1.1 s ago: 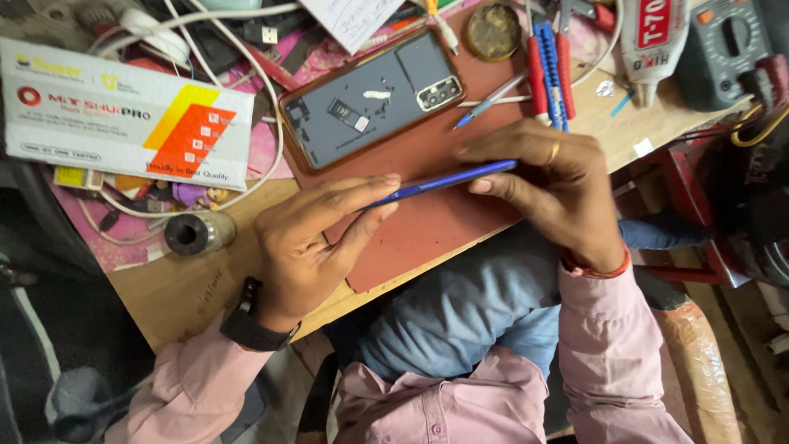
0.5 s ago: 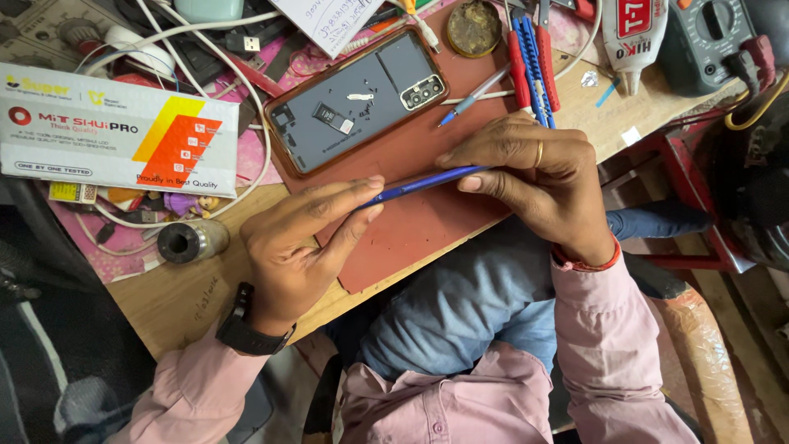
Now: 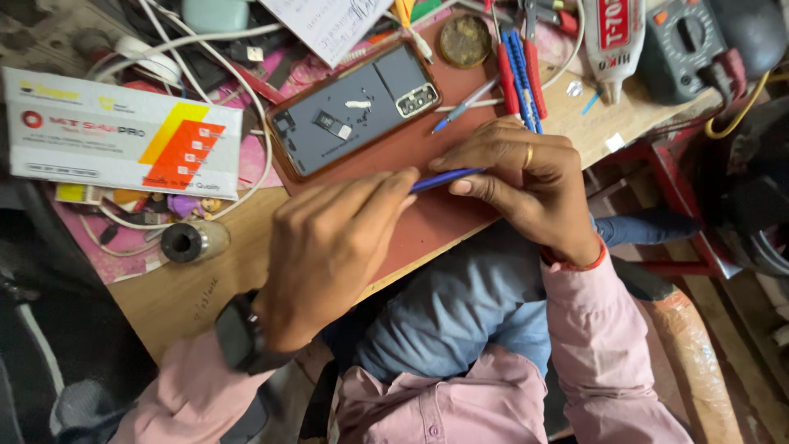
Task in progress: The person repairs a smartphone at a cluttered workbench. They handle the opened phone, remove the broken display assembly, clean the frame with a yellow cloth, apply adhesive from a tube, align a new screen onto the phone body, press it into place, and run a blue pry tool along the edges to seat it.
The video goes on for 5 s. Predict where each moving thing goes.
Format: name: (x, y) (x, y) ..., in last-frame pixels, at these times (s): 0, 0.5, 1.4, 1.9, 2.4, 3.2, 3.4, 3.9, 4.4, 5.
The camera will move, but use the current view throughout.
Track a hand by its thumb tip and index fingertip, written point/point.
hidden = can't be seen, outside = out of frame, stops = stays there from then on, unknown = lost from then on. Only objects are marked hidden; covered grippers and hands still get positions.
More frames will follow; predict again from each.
blue smartphone: (419, 187) (430, 201) (415, 220) (414, 223) (412, 223) (415, 230) (408, 226) (407, 225) (416, 225) (404, 209)
left hand: (404, 206)/(406, 176) (416, 210)/(410, 182) (416, 248)/(420, 224) (432, 256)/(431, 235) (437, 256)/(433, 236) (440, 289)/(436, 259) (429, 273)/(421, 242) (423, 267)/(418, 238) (406, 259)/(402, 230) (390, 226)/(390, 195)
right hand: (455, 185)/(454, 162) (448, 205)/(461, 161) (458, 246)/(466, 207) (446, 260)/(460, 221) (450, 256)/(461, 217) (455, 271)/(465, 235) (448, 260)/(460, 220) (446, 259)/(455, 219) (429, 240)/(441, 185) (431, 213)/(422, 186)

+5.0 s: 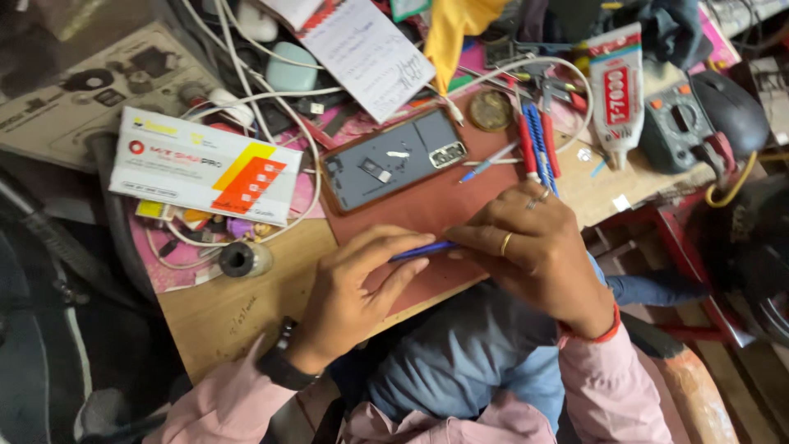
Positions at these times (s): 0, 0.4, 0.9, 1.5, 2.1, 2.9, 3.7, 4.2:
blue smartphone: (434, 248) (434, 246) (454, 240) (457, 244) (451, 248) (455, 271) stops
left hand: (419, 263)/(423, 235) (420, 260)/(430, 231) (418, 258)/(425, 233) (412, 262)/(419, 233) (410, 263)/(417, 237) (428, 277)/(425, 246) (442, 276)/(446, 258) (441, 276)/(444, 258)
right hand: (457, 254)/(452, 229) (456, 253)/(445, 230) (489, 246)/(487, 214) (517, 239)/(527, 219) (498, 248)/(503, 230) (467, 273)/(479, 246) (475, 276)/(480, 244) (479, 279)/(476, 249)

